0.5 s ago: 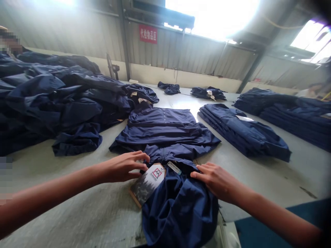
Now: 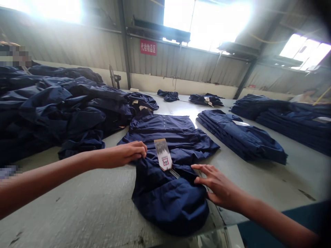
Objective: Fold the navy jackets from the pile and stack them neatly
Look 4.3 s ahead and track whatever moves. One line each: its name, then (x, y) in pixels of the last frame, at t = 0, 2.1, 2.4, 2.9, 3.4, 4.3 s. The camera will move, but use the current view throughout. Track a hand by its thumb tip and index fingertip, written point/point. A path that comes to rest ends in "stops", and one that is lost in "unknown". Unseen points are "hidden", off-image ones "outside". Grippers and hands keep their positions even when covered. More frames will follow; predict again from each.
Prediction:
navy hooded jacket: (168, 158) (163, 142) (163, 149) (162, 150) (166, 154) (165, 143)
left hand: (139, 153)/(145, 158) (157, 116)/(156, 113) (153, 121)/(155, 119) (153, 124)/(155, 121) (155, 130)/(157, 127) (162, 112)/(160, 109)
right hand: (206, 187)/(196, 185) (172, 114)/(173, 114) (178, 122)/(175, 123) (174, 126)/(175, 125) (175, 129)/(176, 126) (176, 113)/(179, 111)

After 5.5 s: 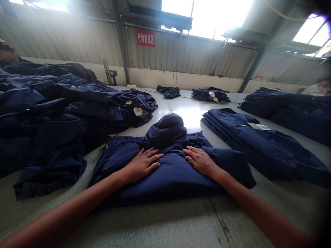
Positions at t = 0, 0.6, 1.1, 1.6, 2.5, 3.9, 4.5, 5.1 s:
navy hooded jacket: (170, 169) (165, 167) (168, 166) (166, 165) (167, 158) (167, 148) (169, 144) (170, 146)
left hand: (159, 165)/(164, 156) (148, 198)/(158, 178) (129, 200)/(153, 175) (128, 177)/(148, 172) (144, 151)/(152, 144) (143, 153)/(149, 149) (131, 151)/(147, 146) (142, 154)/(144, 146)
right hand: (185, 158)/(181, 151) (186, 209)/(176, 180) (210, 187)/(187, 168) (215, 178)/(192, 172) (200, 158)/(196, 153) (199, 154)/(198, 149) (215, 152)/(204, 146) (200, 156)/(199, 148)

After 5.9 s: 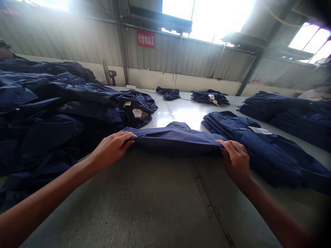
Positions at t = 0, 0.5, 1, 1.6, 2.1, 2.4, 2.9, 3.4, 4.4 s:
navy hooded jacket: (175, 141) (167, 193) (166, 180) (165, 165) (167, 168) (169, 232) (167, 205) (169, 175) (166, 171)
left hand: (136, 140)/(137, 137) (98, 146)/(109, 143) (163, 138)/(161, 142) (165, 126)/(163, 122) (127, 198)/(132, 186) unknown
right hand: (221, 147)/(215, 141) (261, 179)/(237, 160) (187, 147)/(184, 145) (177, 128)/(179, 126) (203, 209)/(196, 198) outside (189, 151)/(191, 143) (185, 141)/(188, 135) (178, 141)/(179, 136)

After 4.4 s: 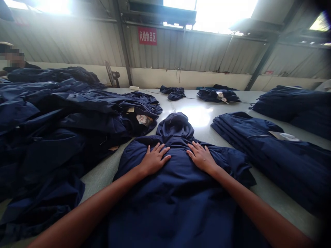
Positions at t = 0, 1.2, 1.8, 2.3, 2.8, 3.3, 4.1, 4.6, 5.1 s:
navy hooded jacket: (176, 186) (177, 188) (173, 198) (183, 216) (179, 209) (179, 208) (171, 195) (172, 188) (174, 187)
left hand: (171, 156)/(171, 148) (177, 167)/(181, 159) (148, 159)/(147, 151) outside unknown
right hand: (188, 151)/(188, 144) (188, 150)/(187, 145) (206, 188)/(207, 177) (198, 177)/(193, 164) (205, 168)/(206, 156) (203, 153)/(200, 147) (196, 153)/(194, 145) stops

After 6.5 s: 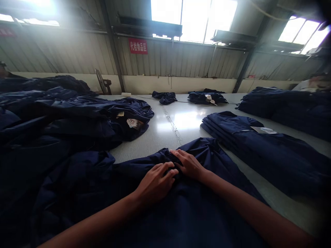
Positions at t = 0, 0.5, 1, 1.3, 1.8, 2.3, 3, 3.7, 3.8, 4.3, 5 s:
navy hooded jacket: (173, 203) (169, 216) (170, 216) (171, 216) (169, 210) (170, 208) (164, 217) (165, 221) (164, 219) (160, 212) (164, 207)
left hand: (173, 176)/(179, 172) (164, 168)/(162, 150) (158, 169)/(162, 164) (161, 170)/(163, 170) (165, 171)/(161, 148) (161, 168)/(163, 159) (156, 175)/(157, 162) (150, 178)/(160, 166) (149, 179)/(161, 164) (154, 178)/(160, 168) (165, 189)/(170, 179)
right hand: (175, 162)/(169, 150) (180, 160)/(177, 160) (174, 164)/(173, 153) (173, 165)/(172, 159) (179, 155)/(179, 158) (184, 144)/(180, 152) (170, 138)/(168, 140) (169, 168)/(161, 161) (174, 163)/(166, 164) unknown

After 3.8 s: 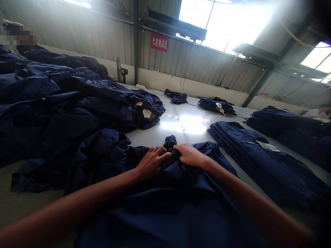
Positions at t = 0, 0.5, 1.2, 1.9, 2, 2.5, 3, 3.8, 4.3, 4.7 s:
navy hooded jacket: (168, 198) (169, 189) (166, 192) (174, 187) (176, 189) (169, 193) (169, 186) (164, 196) (170, 195) (170, 195)
left hand: (159, 164)/(171, 154) (167, 163)/(173, 156) (173, 175)/(178, 168) (170, 168)/(174, 155) (170, 168)/(175, 157) (167, 156)/(174, 150) (132, 186)/(138, 169) (134, 167)/(136, 155) (148, 158)/(150, 148) (146, 153)/(149, 144)

